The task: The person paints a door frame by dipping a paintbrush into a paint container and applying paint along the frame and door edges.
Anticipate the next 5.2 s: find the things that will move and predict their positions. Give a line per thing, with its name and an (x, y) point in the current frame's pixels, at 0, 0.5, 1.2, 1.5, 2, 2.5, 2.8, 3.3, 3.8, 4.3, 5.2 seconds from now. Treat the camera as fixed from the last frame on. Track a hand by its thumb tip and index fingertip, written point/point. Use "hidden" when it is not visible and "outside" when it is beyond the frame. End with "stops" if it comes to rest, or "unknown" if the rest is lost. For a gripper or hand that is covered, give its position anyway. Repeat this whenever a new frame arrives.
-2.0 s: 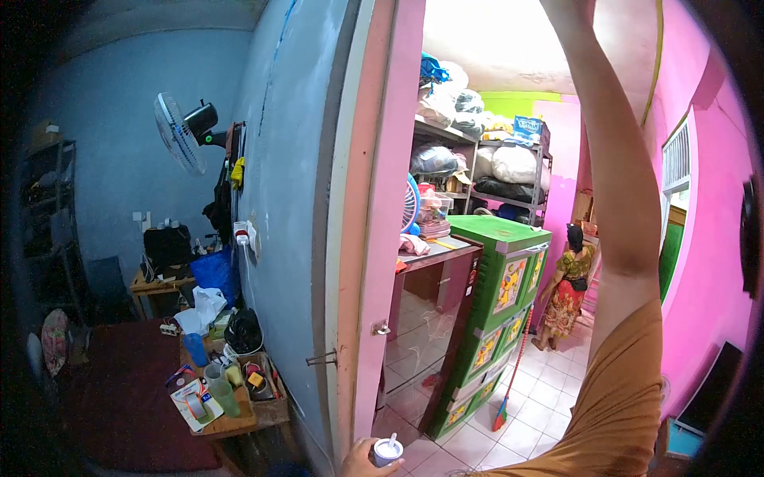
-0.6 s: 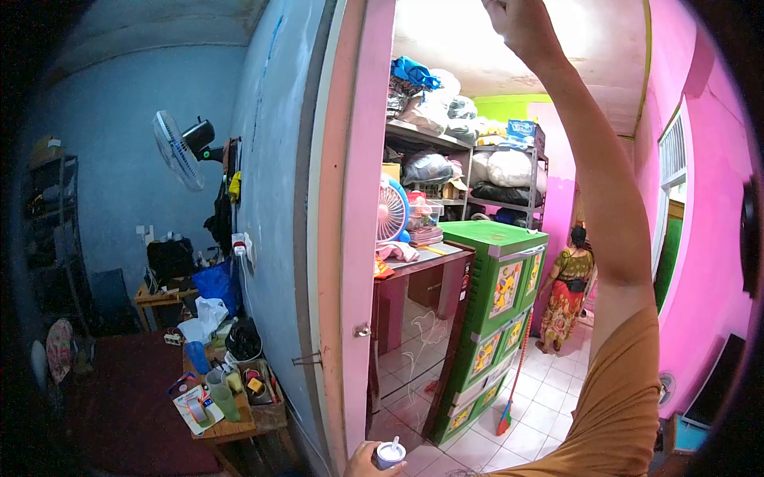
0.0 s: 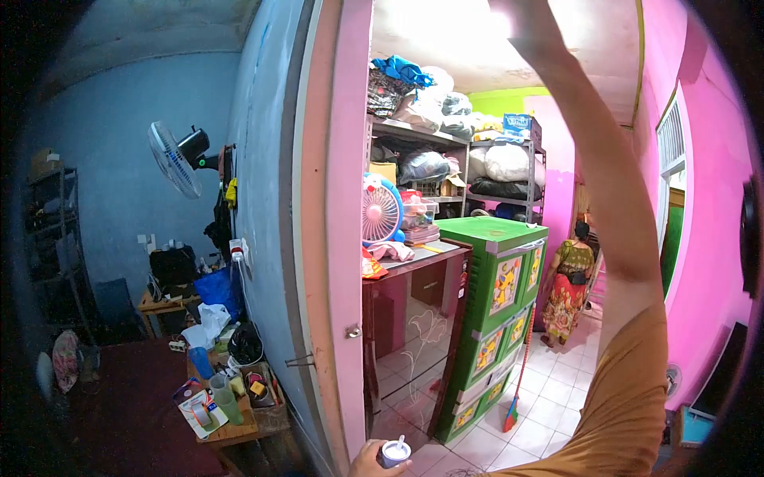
small can of white paint: (395, 454) (393, 454) (396, 447) (402, 436) (406, 426) (412, 424) (412, 424) (411, 422) (413, 418) (410, 415) (395, 442)
paintbrush: hidden hidden (500, 71) (459, 310) (448, 385) (434, 396) (429, 400) (443, 396) (447, 406) (451, 385) (474, 42)
left hand: (411, 463)/(393, 445) (412, 462)/(393, 444) (412, 456)/(390, 437) (419, 447)/(396, 428) (421, 435)/(399, 415) (427, 434)/(407, 413) (427, 433)/(407, 413) (425, 432)/(404, 411) (428, 427)/(407, 406) (425, 425)/(405, 405) (413, 449)/(393, 433)
right hand: outside outside (535, 83)/(530, 69) (484, 300)/(479, 280) (463, 375)/(466, 362) (439, 390)/(442, 381) (432, 394)/(434, 386) (460, 379)/(461, 379) (466, 396)/(463, 399) (477, 377)/(468, 377) (506, 48)/(502, 56)

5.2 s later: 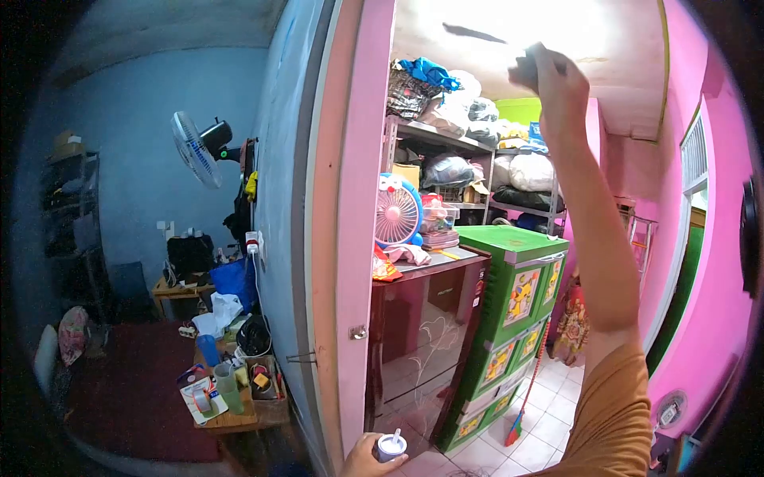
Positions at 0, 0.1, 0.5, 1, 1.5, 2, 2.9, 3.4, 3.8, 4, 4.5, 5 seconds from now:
small can of white paint: (390, 448) (390, 448) (396, 449) (406, 456) (403, 458) (408, 457) (405, 457) (403, 458) stops
paintbrush: (495, 41) outside hidden hidden hidden hidden hidden hidden hidden hidden hidden hidden
left hand: (407, 457)/(389, 439) (406, 456)/(388, 439) (411, 460)/(398, 442) (422, 467)/(410, 445) (421, 469)/(408, 448) (424, 467)/(412, 446) (422, 468)/(408, 447) (420, 469)/(406, 448) (415, 469)/(399, 449) stops
right hand: (528, 46)/(525, 56) outside/(523, 6) outside outside outside outside outside outside outside outside outside outside

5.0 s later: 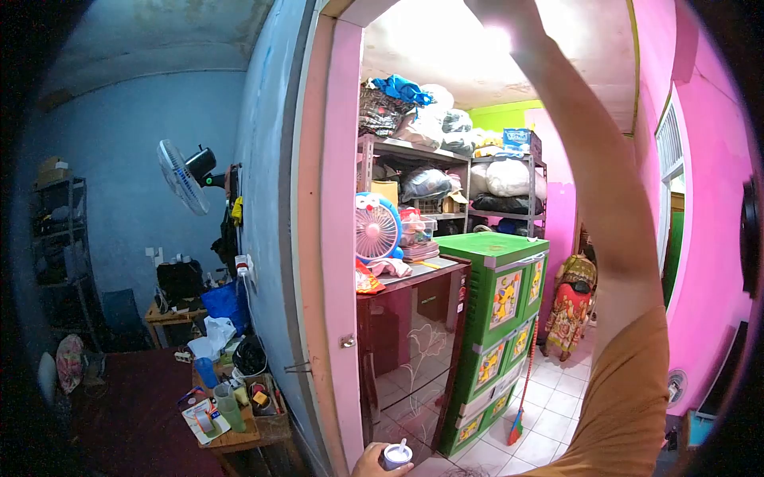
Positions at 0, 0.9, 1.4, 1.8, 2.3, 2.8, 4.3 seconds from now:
small can of white paint: (396, 457) (411, 457) (413, 459) (398, 461) (391, 459) (382, 461) (382, 459)
left hand: (413, 464)/(398, 450) (435, 466)/(412, 452) (433, 466)/(416, 450) (414, 468)/(398, 454) (407, 466)/(391, 450) (399, 469)/(378, 453) (400, 465)/(381, 448)

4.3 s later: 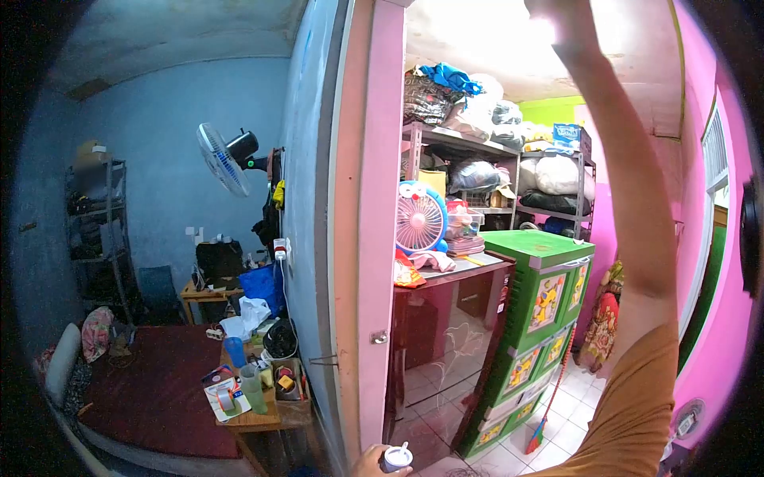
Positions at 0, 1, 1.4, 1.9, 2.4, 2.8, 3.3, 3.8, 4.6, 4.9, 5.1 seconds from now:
small can of white paint: (396, 460) (401, 464) (394, 463) (407, 456) (436, 434) (445, 433) (448, 436) (452, 432) (452, 419) (456, 418) (459, 428)
paintbrush: hidden hidden hidden hidden (490, 387) (476, 415) (479, 413) (486, 412) (494, 409) (518, 389) (559, 327)
left hand: (413, 469)/(398, 449) (417, 473)/(403, 455) (409, 471)/(393, 453) (421, 467)/(406, 447) (445, 445)/(434, 423) (455, 446)/(445, 420) (458, 448)/(448, 424) (461, 443)/(451, 420) (460, 432)/(451, 406) (465, 432)/(456, 408) (467, 440)/(459, 421)
right hand: outside (448, 5)/(448, 2) outside (578, 6)/(572, 4) (515, 385)/(512, 375) (490, 416)/(486, 407) (492, 414)/(493, 404) (503, 404)/(504, 401) (516, 407)/(507, 411) (536, 395)/(532, 388) (578, 334)/(573, 328)

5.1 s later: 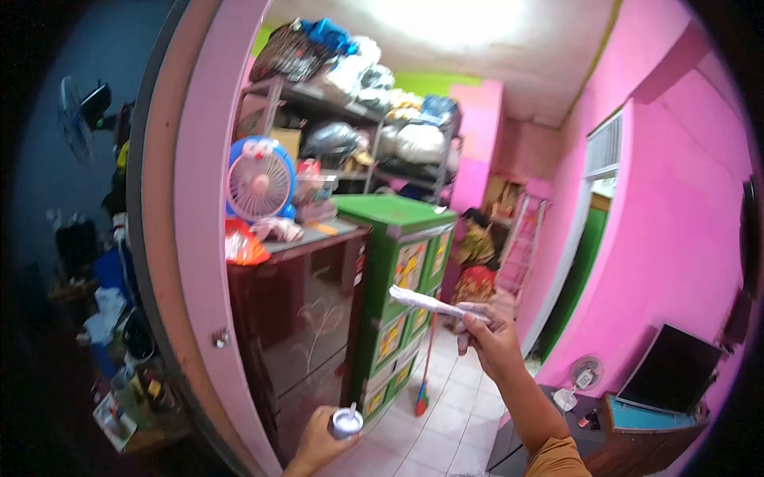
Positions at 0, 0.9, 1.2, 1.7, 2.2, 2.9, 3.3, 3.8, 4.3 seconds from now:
small can of white paint: (346, 425) (357, 451) (368, 455) (357, 463) (356, 464) (361, 465) (371, 467) (375, 467) (367, 467)
left hand: (361, 436)/(344, 416) (364, 461)/(357, 440) (371, 463)/(366, 444) (362, 474)/(357, 452) outside/(361, 453) outside/(365, 456) outside/(373, 456) outside/(380, 456) outside/(371, 456)

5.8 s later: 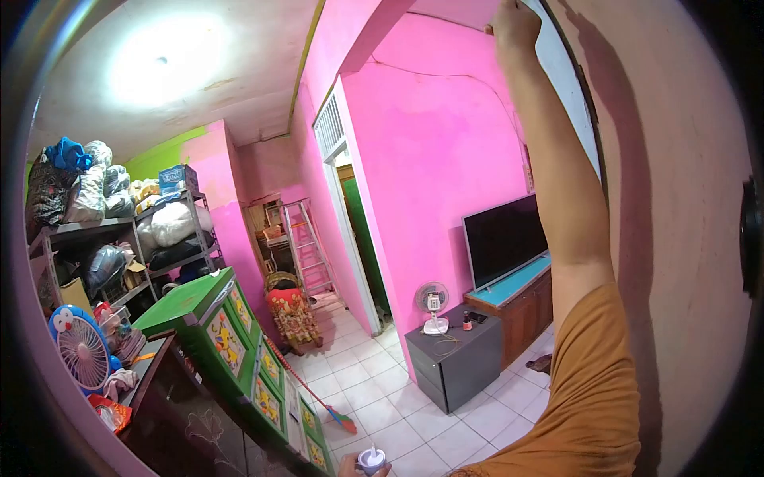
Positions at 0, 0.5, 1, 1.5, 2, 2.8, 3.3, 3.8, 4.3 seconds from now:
small can of white paint: (372, 461) (396, 439) (444, 397) (463, 369) (493, 368) (513, 378) (504, 359) (508, 347) (512, 335)
paintbrush: hidden hidden (495, 97) (483, 264) (504, 339) (515, 351) (526, 356) (532, 354) (533, 343)
left hand: (381, 470)/(365, 450) (412, 444)/(393, 431) (455, 404)/(442, 390) (467, 382)/(463, 363) (494, 379)/(497, 357) (510, 391)/(517, 366) (501, 371)/(509, 349) (506, 359)/(514, 336) (510, 347)/(517, 326)
right hand: outside/(491, 5) outside (502, 102)/(501, 119) (493, 273)/(499, 265) (513, 341)/(518, 333) (514, 355)/(522, 346) (535, 357)/(538, 357) (544, 358)/(540, 362) (538, 349)/(540, 350)

